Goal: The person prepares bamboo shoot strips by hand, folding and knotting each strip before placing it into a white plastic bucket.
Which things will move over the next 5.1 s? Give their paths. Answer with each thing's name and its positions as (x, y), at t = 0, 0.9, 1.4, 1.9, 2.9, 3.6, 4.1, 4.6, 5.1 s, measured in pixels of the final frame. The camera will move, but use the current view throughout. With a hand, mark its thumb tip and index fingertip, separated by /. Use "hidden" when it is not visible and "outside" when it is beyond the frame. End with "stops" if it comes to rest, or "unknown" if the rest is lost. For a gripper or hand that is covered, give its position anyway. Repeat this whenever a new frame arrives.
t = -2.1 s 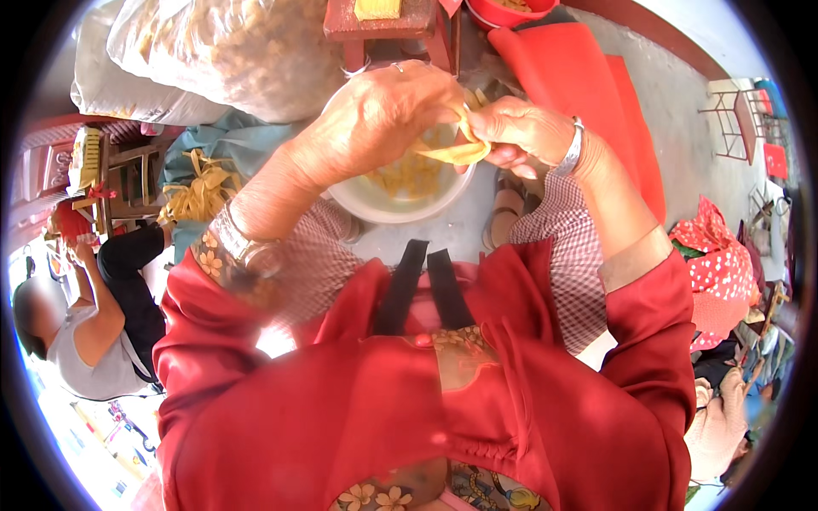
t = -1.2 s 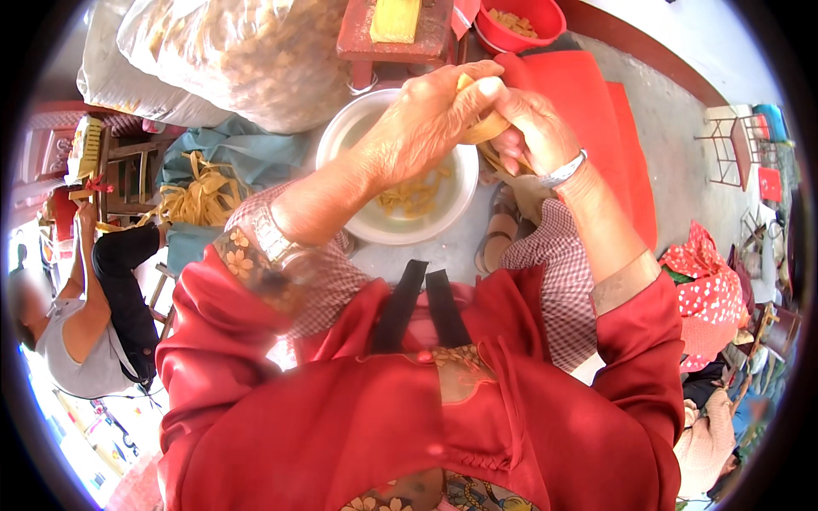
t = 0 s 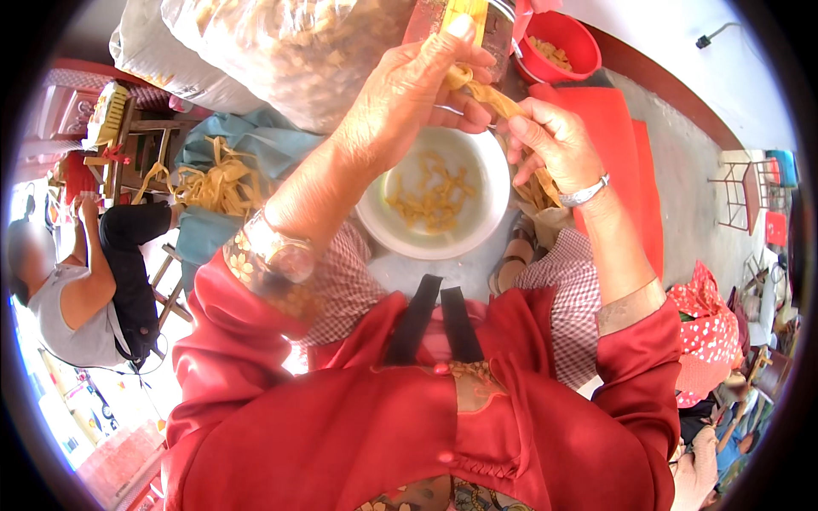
long yellow strip: (488, 95) (496, 37) (504, 37) (517, 79) (547, 156) (551, 171) (553, 176) (544, 176) (536, 168)
left hand: (456, 29)/(487, 68) (442, 0)/(438, 16) outside/(416, 3) (470, 153)/(451, 159) (547, 151)/(544, 156) (555, 160)/(560, 150) (552, 172)/(562, 162) (564, 156)/(552, 157) (537, 132)/(557, 155)
right hand: (511, 119)/(501, 129) (541, 64)/(547, 93) (522, 45)/(530, 66) (535, 91)/(523, 113) (567, 133)/(549, 132) (568, 170)/(544, 179) (573, 164)/(546, 173) (556, 160)/(540, 167) (559, 186)/(562, 194)

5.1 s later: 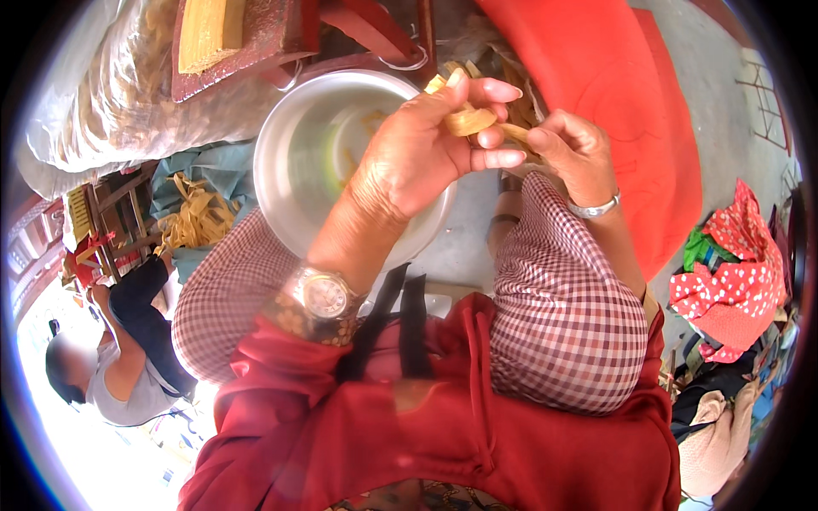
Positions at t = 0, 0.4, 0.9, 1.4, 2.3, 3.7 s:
long yellow strip: (478, 123) (488, 126) (489, 131) (462, 125) (447, 275) (258, 265)
small woven sack of yellow strips: (509, 96) (509, 96) (509, 96) (509, 96) (515, 112) (518, 108)
left hand: (455, 69)/(507, 95) (455, 70)/(494, 110) (478, 108)/(489, 126) (439, 108)/(445, 112) (402, 308)/(412, 309) (163, 282)/(199, 260)
right hand: (531, 138)/(538, 149) (535, 148)/(548, 160) (522, 153)/(535, 158) (536, 124)/(519, 121) (585, 127)/(578, 123) (596, 136)/(585, 121)

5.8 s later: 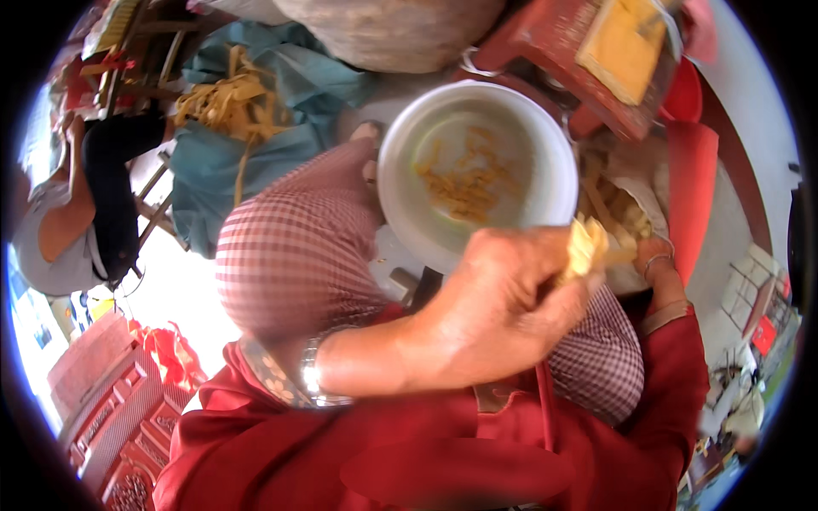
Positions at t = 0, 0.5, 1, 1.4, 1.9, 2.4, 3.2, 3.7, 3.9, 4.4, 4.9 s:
long yellow strip: (594, 250) (614, 274) (598, 259) (606, 256) (554, 259) (577, 269) (579, 277) (564, 259) (569, 257) (570, 259) (577, 266)
small woven sack of yellow strips: (620, 211) (625, 202) (598, 194) (596, 194) (609, 201) (615, 205) (615, 205) (606, 211) stops
left hand: (586, 276)/(569, 283) (593, 242)/(588, 250) (580, 233)/(577, 241) (576, 225)/(575, 229) (568, 227)/(567, 234) (576, 234)/(573, 239) (608, 254)/(599, 254) (602, 230)/(607, 226) (605, 225)/(610, 222) (610, 220)/(612, 218) (612, 227)/(616, 225)
right hand: (640, 257)/(645, 251) (640, 250)/(646, 235) (606, 235)/(606, 229) (606, 243)/(605, 237) (628, 257)/(625, 252) (651, 262)/(645, 247) (594, 253)/(595, 248) (605, 271)/(616, 260) (598, 276)/(603, 267) (581, 262)/(588, 257) (595, 257)/(602, 253)

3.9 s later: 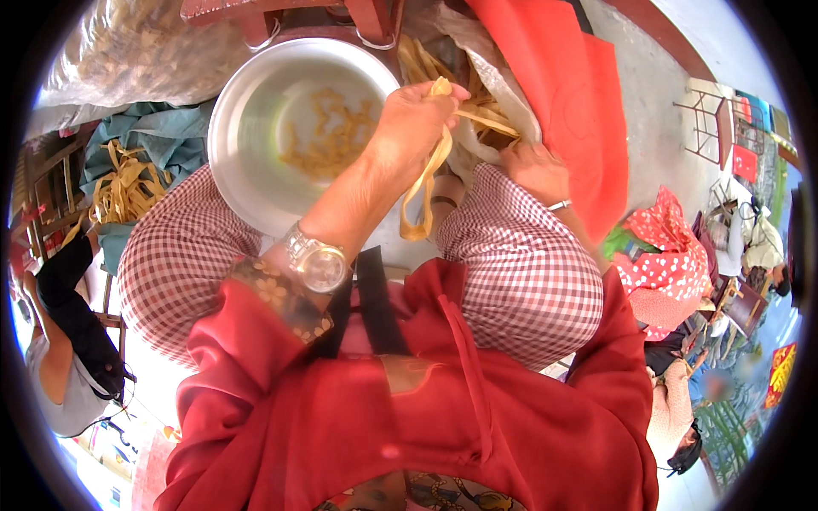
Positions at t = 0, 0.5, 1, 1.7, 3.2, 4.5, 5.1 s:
long yellow strip: (435, 160) (439, 160) (450, 164) (469, 179) (482, 188) (494, 165) (493, 228)
small woven sack of yellow strips: (476, 97) (478, 99) (485, 98) (504, 100) (486, 91) (535, 139) (521, 134)
left hand: (456, 106)/(464, 101) (459, 98)/(466, 96) (466, 103)/(473, 100) (491, 111)/(503, 110) (497, 129)/(509, 133) (530, 90)/(546, 87) (547, 166)/(563, 168)
right hand: (508, 168)/(510, 156) (482, 162)/(489, 154) (500, 151)/(508, 144) (534, 148)/(544, 141) (539, 142)/(537, 131) (557, 186)/(550, 175) (531, 216)/(528, 203)

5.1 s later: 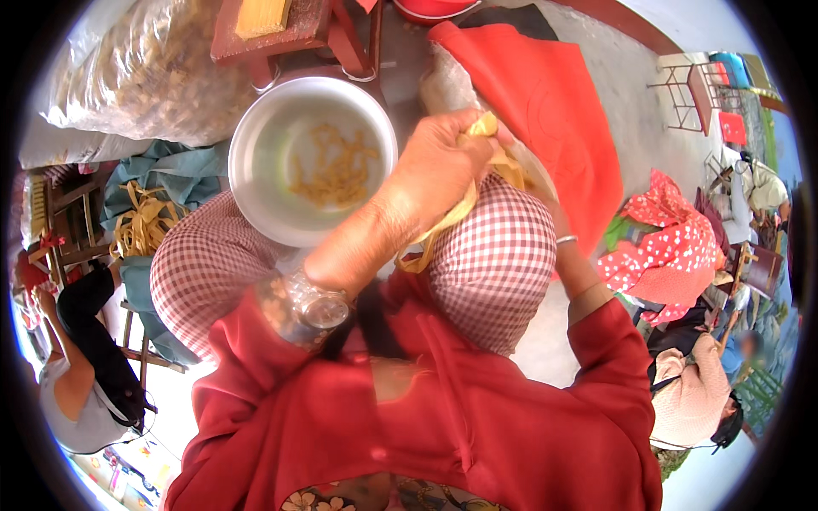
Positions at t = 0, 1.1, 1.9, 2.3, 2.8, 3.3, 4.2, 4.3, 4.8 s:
long yellow strip: (465, 202) (465, 49) (418, 71) (411, 73) (439, 56) (265, 99) (316, 67) stops
small woven sack of yellow strips: (492, 134) (462, 128) stops
left hand: (499, 141)/(513, 141) (446, 37)/(475, 33) (448, 86)/(451, 97) (437, 82)/(443, 105) (462, 69)/(466, 100) outside/(460, 41) (359, 81)/(365, 119) (362, 85)/(364, 119) (354, 87)/(355, 119)
right hand: (518, 208)/(514, 198) (620, 59)/(611, 47) (468, 33)/(456, 21) (487, 131)/(487, 120) (497, 136)/(505, 135) (559, 54)/(545, 70) (521, 216)/(533, 212) (514, 219)/(525, 217) (507, 217)/(517, 216)

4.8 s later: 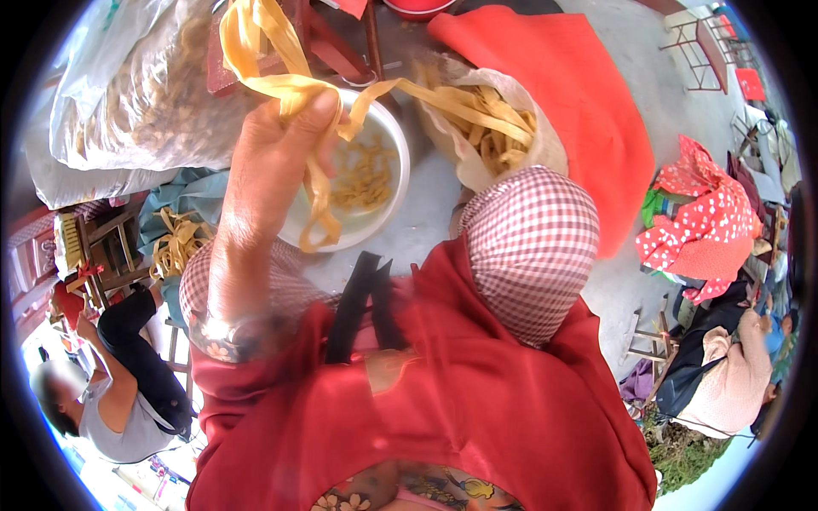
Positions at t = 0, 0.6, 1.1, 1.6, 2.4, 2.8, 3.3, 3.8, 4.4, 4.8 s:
long yellow strip: (294, 89) (301, 105) (367, 107) (414, 146) (316, 122) (236, 71) outside outside (217, 122) (267, 107)
left hand: (329, 95)/(339, 123) (335, 105)/(347, 134) (395, 127)/(391, 147) (378, 118)/(370, 100) (287, 126)/(299, 142) (192, 65)/(205, 80) outside (249, 83)/(255, 101) (269, 115)/(280, 114) (252, 92)/(242, 75)
right hand: (533, 200)/(544, 198) (532, 192)/(542, 190) (536, 192)/(545, 191) (560, 184)/(566, 181) (329, 135)/(350, 154) (274, 63)/(318, 89) outside outside/(288, 15) (216, 148)/(223, 132) (261, 63)/(271, 93)

